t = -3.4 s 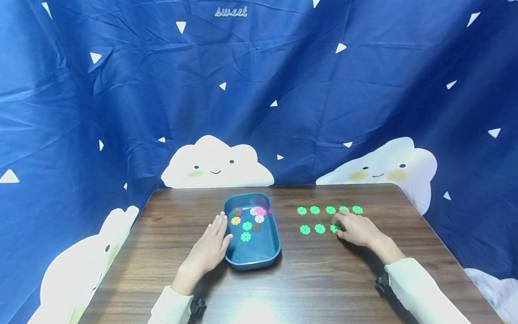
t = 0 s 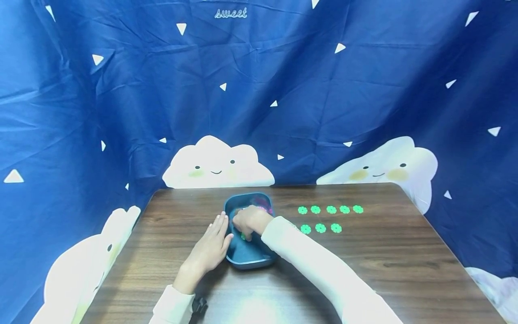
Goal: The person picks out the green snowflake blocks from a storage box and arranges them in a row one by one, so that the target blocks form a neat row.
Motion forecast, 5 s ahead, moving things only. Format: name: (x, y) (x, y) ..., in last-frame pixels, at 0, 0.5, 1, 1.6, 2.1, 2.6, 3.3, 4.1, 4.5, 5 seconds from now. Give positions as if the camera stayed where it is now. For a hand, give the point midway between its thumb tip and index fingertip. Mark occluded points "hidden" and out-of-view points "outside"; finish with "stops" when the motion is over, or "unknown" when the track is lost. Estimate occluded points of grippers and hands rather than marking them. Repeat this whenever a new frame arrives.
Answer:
green snowflake block: (245, 237) (247, 239) (248, 241) (244, 236) (243, 232) (242, 225) (265, 212) (310, 205) (330, 210) (349, 218)
right hand: (252, 237) (247, 233) (251, 235) (249, 233) (249, 231) (247, 223) (269, 209) (317, 203) (337, 207) (355, 214)

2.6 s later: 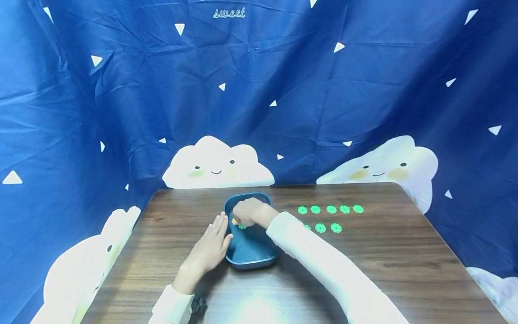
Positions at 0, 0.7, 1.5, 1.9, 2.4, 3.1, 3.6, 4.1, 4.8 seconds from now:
green snowflake block: (242, 225) (264, 213) (310, 205) (330, 210) (349, 218) (352, 227) stops
right hand: (247, 223) (268, 209) (316, 203) (337, 207) (355, 213) (359, 224) (358, 226) (352, 219) (298, 203)

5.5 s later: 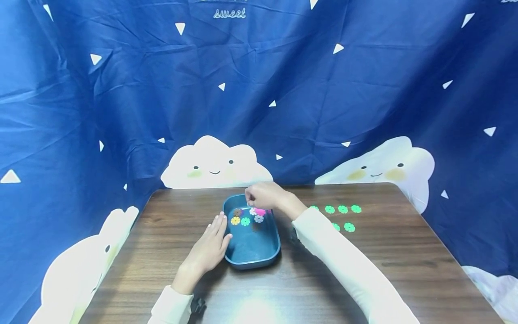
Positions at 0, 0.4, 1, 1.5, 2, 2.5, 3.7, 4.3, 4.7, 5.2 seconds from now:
green snowflake block: (245, 221) (245, 221) (245, 221) (245, 223) hidden hidden (264, 204) (297, 201) (318, 208) (339, 214)
right hand: (255, 204) (247, 212) (249, 220) (250, 221) (250, 222) (249, 221) (268, 208) (302, 203) (324, 209) (345, 216)

